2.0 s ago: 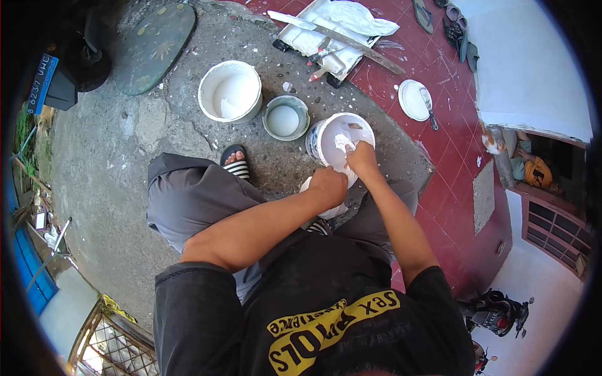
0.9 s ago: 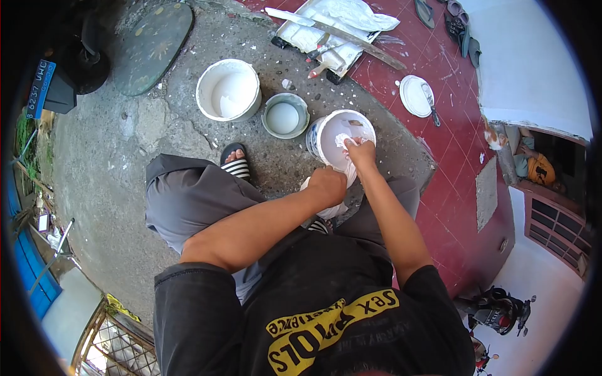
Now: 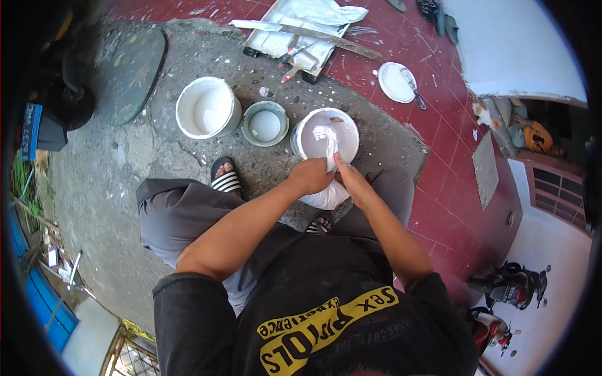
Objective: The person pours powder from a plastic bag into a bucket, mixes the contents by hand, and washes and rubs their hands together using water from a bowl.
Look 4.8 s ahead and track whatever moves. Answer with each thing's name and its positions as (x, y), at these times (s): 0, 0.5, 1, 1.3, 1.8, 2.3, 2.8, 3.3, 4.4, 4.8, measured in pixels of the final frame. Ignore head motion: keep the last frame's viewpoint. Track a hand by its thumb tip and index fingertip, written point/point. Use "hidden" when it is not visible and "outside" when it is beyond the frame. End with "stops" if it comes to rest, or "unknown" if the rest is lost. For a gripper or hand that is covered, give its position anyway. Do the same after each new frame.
left hand: (333, 176)/(321, 169) (341, 160)/(320, 164) (337, 156)/(325, 165) (329, 156)/(318, 161) (336, 167)/(325, 169) (339, 172)/(325, 170) (340, 173)/(328, 172) (337, 171)/(326, 170) (337, 165)/(327, 171) (335, 170)/(325, 175)
right hand: (336, 155)/(327, 165) (336, 176)/(329, 173) (327, 185)/(326, 174) (338, 173)/(335, 166) (334, 156)/(326, 171) (334, 157)/(331, 159) (332, 155)/(324, 159) (331, 155)/(326, 157) (335, 152)/(327, 147) (329, 152)/(325, 151)

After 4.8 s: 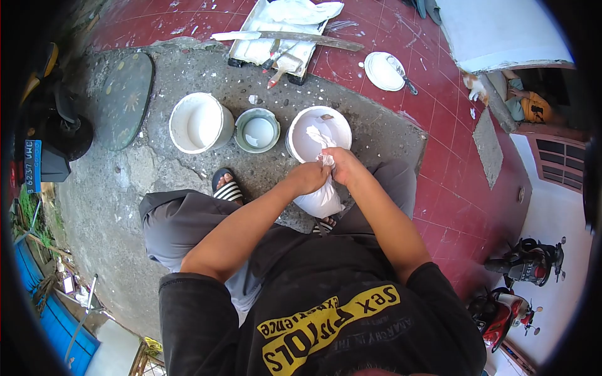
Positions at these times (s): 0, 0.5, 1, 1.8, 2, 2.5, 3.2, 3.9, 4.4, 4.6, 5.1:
right hand: (322, 150)/(318, 149) (318, 147)/(315, 146) (321, 142)/(318, 144) (322, 139)/(322, 141) (321, 141)/(321, 143) (316, 138)/(315, 143) (317, 140)/(317, 145) (323, 133)/(320, 140) stops

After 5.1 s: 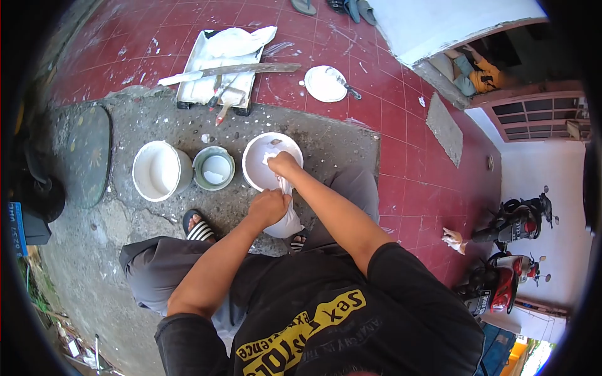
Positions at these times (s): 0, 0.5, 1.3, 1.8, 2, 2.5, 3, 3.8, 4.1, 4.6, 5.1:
white plastic bag of powder: (286, 220) (283, 220) (277, 213) (276, 212) (275, 212) (271, 214) (273, 218) (286, 191) (274, 168) (174, 102) (143, 98)
left hand: (288, 196)/(279, 199) (285, 193)/(274, 199) (283, 190)/(272, 196) (281, 187)/(270, 193) (280, 189)/(269, 195) (279, 189)/(266, 193) (284, 201)/(269, 200) (289, 196)/(283, 182) (272, 166)/(266, 151) (160, 94)/(153, 92) (133, 96)/(128, 97)
right hand: (270, 160)/(277, 165) (272, 151)/(268, 159) (273, 154)/(276, 155) (271, 156)/(277, 158) (273, 160)/(279, 158) (273, 158)/(279, 153) (282, 163)/(284, 159) (310, 147)/(304, 136) (323, 126)/(313, 119) (305, 143)/(301, 139) (321, 161)/(318, 158)

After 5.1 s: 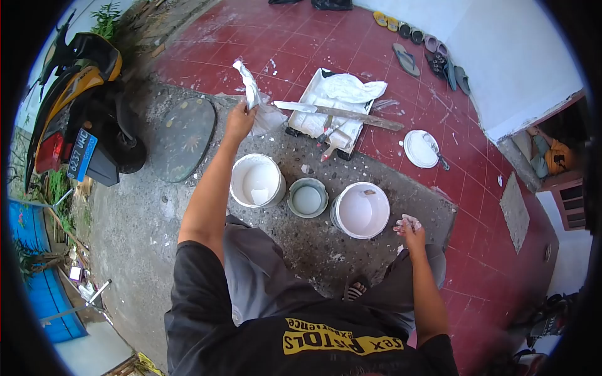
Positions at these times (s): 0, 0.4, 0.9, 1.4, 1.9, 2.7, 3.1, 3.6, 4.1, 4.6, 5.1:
white plastic bag of powder: (263, 113) (269, 142) (273, 150) (277, 145) stops
white bucket with blue label: (360, 210) (360, 210) (360, 210) (360, 210) (360, 210) (371, 213) (375, 217) (379, 218) (378, 218) (380, 218) (376, 213)
paint-coated stirring stick: (368, 193) (368, 193) (368, 193) (368, 193) (361, 193) (372, 196) (377, 201) (382, 205) stops
left hand: (257, 107)/(251, 106) (265, 131)/(267, 128) (279, 133)/(281, 127) (293, 140)/(287, 133) (330, 223)/(325, 224) (354, 218)/(348, 211) (363, 222)/(359, 213) (370, 224)/(365, 215) (369, 224)/(365, 215) (366, 223)/(364, 211) (363, 213)/(359, 204)
right hand: (405, 220)/(403, 217) (404, 233)/(404, 230) (393, 232)/(394, 228) (376, 211)/(377, 202) (367, 199)/(364, 194) (377, 203)/(376, 200) (383, 208)/(382, 205) (388, 214)/(387, 212) (382, 212)/(381, 211) (384, 212)/(383, 213) (384, 217)/(384, 218)

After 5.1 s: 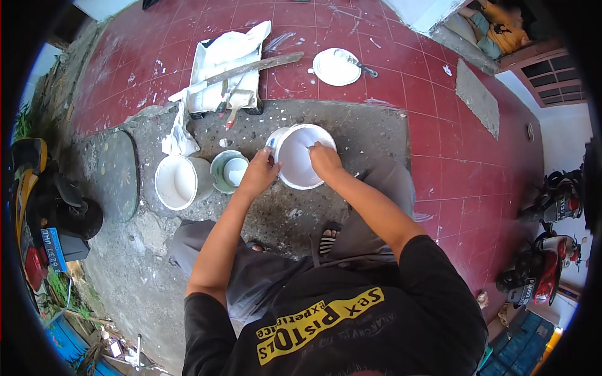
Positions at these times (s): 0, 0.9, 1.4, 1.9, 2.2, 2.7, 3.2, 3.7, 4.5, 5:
paint-coated stirring stick: (308, 147) (297, 160) (309, 155) (297, 165) (301, 165) (304, 161) (304, 160) (308, 163) (307, 165) (304, 160)
right hand: (314, 155)/(315, 156) (304, 165)/(305, 165) (314, 159)/(316, 157) (305, 169)/(305, 168) (307, 171)/(308, 170) (308, 166)/(310, 163) (305, 166)/(309, 162) (312, 169)/(313, 167) (313, 171)/(313, 169) (307, 165)/(309, 163)

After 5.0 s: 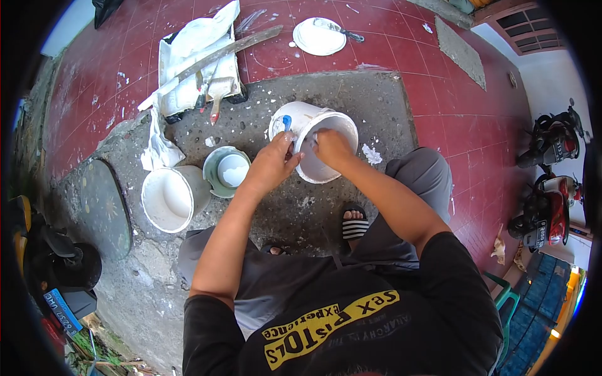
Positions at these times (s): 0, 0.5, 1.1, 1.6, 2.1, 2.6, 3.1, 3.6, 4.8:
left hand: (300, 155)/(294, 141) (299, 155)/(291, 140) (298, 154)/(290, 141) (297, 154)/(289, 140) (294, 153)/(286, 139) (293, 153)/(286, 140) (293, 152)/(286, 138) (289, 151)/(280, 137) (284, 149)/(276, 139)

